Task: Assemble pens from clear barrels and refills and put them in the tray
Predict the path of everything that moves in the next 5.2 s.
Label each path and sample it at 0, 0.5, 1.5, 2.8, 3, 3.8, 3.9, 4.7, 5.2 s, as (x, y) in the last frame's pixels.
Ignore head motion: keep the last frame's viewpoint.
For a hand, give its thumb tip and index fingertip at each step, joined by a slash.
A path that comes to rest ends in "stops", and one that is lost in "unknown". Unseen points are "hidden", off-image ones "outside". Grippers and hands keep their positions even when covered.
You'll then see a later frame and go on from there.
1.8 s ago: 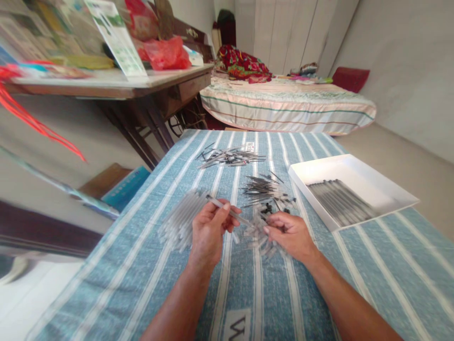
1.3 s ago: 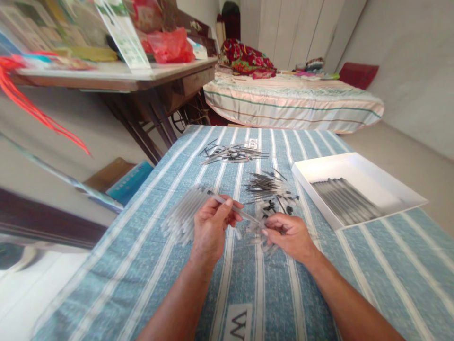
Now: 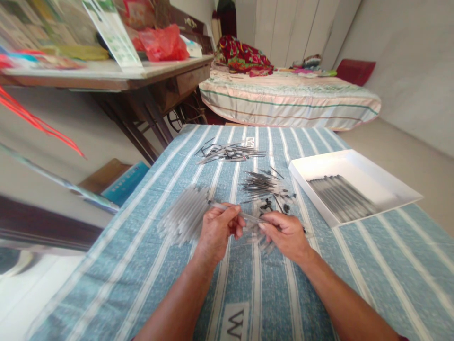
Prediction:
clear pen with black refill: (237, 212) (241, 215) (246, 212) (354, 187) (354, 187) hidden hidden hidden hidden
left hand: (240, 207)/(240, 215) (243, 208)/(241, 215) (250, 209)/(248, 213) (250, 209)/(247, 211) (244, 207)/(242, 208) (217, 212)/(217, 210) (217, 214)/(216, 214) (223, 217)/(220, 220) (236, 214)/(234, 211)
right hand: (262, 225)/(260, 228) (262, 224)/(260, 229) (258, 223)/(262, 232) (365, 192)/(363, 198) (365, 193)/(364, 199) (331, 192)/(325, 195) (306, 194)/(301, 198) (277, 204)/(275, 211) (277, 205)/(272, 208)

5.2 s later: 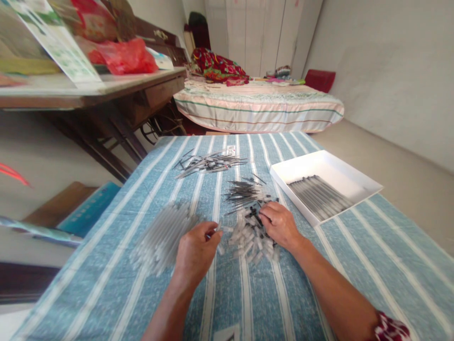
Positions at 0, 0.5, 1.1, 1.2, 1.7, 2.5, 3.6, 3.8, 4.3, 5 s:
clear pen barrel: (211, 230) (216, 234) (218, 236) (218, 236) (219, 237) (217, 237) (224, 245) (226, 247) (218, 246) (216, 249)
left hand: (221, 231)/(219, 227) (229, 237)/(225, 242) (230, 238)/(225, 245) (230, 238)/(225, 245) (230, 239)/(225, 247) (228, 237)/(226, 243) (236, 247)/(240, 250) (238, 251)/(242, 255) (233, 237)/(234, 236) (226, 231)/(226, 219)
right hand: (262, 214)/(258, 217) (262, 207)/(259, 208) (262, 208)/(263, 210) (262, 207)/(262, 209) (261, 203)/(261, 207) (267, 214)/(267, 218) (264, 229)/(266, 237) (261, 234)/(263, 240) (250, 240)/(240, 245) (267, 216)/(265, 220)

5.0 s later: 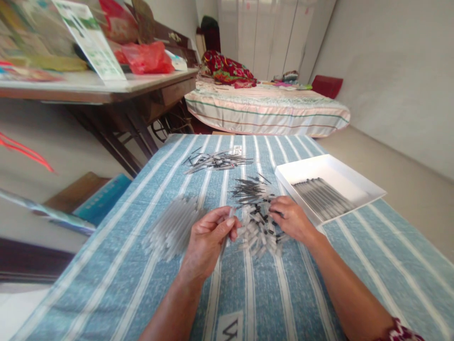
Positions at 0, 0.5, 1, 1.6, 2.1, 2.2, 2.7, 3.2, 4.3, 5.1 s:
clear pen barrel: (225, 237) (230, 239) (234, 242) (234, 242) (236, 241) (236, 241) (236, 240) (240, 240) (241, 244) (236, 250)
small black end plug: hidden hidden (255, 208) (254, 213) (252, 217) (253, 218) (251, 214) (254, 212) (255, 216) (253, 221)
left hand: (234, 221)/(234, 211) (240, 225)/(242, 211) (246, 229)/(248, 216) (249, 230)/(252, 216) (250, 232)/(251, 220) (251, 233)/(252, 221) (251, 229)/(252, 218) (253, 227)/(252, 217) (255, 229)/(255, 222) (253, 232)/(255, 231)
right hand: (271, 213)/(269, 216) (275, 223)/(276, 229) (260, 212)/(255, 219) (256, 214)/(255, 212) (255, 219)/(253, 214) (255, 219)/(253, 215) (256, 216)/(253, 214) (258, 213)/(253, 212) (258, 215)/(254, 212) (255, 223)/(250, 219)

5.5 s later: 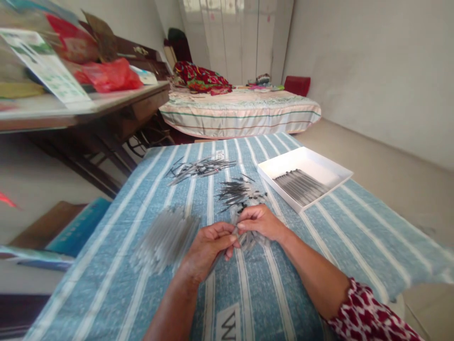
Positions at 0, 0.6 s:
left hand: (239, 237)/(239, 234) (241, 247)/(238, 241)
right hand: (239, 227)/(239, 228) (235, 229)/(249, 237)

